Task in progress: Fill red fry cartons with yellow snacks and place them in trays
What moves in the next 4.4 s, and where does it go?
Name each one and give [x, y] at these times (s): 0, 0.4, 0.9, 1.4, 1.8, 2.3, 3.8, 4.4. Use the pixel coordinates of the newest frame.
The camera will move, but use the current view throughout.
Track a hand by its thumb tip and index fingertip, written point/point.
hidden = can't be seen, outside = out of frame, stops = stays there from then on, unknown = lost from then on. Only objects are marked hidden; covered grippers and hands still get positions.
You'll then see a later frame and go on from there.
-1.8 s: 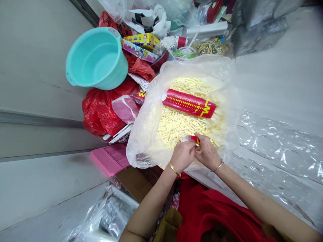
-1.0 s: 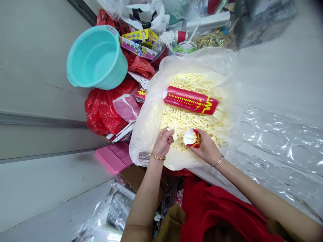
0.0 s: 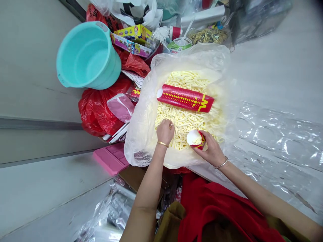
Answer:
red fry carton: [196, 140] [195, 138] [197, 141] [202, 141] [197, 139] [200, 146] [245, 121] [242, 129]
left hand: [172, 126]/[172, 125] [172, 128]/[169, 129] [177, 127]/[176, 128] [179, 126]/[178, 126] [177, 128]/[173, 127] [199, 146]/[201, 149] [252, 123]/[250, 125] [250, 128]/[249, 128]
right hand: [193, 146]/[198, 131] [191, 146]/[197, 130] [194, 148]/[199, 132] [198, 149]/[205, 133] [195, 147]/[201, 130] [196, 152]/[199, 138] [247, 131]/[269, 120] [248, 135]/[252, 124]

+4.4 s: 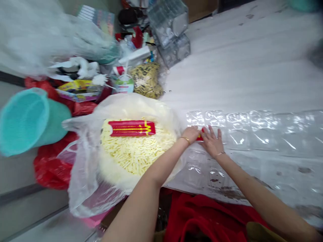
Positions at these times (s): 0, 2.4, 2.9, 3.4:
stack of red fry cartons: [131, 128] [108, 141] [117, 137] [117, 137]
red fry carton: [200, 135] [187, 138] stops
red fry carton: hidden hidden [135, 162] [157, 167]
right hand: [201, 142]/[200, 132] [125, 138]/[123, 130] [132, 174]/[131, 154] [156, 179]/[153, 155]

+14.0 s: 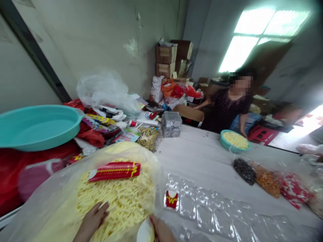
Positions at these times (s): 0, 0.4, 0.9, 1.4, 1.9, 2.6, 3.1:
red fry carton: hidden [149, 237] [144, 228] [140, 221] [130, 216] [136, 217] [135, 213]
left hand: [113, 199]/[110, 200] [109, 202]/[115, 204] [122, 199]/[120, 191] [116, 197]/[112, 202] [127, 213]/[129, 209] [125, 205]/[128, 201] [113, 197]/[106, 204]

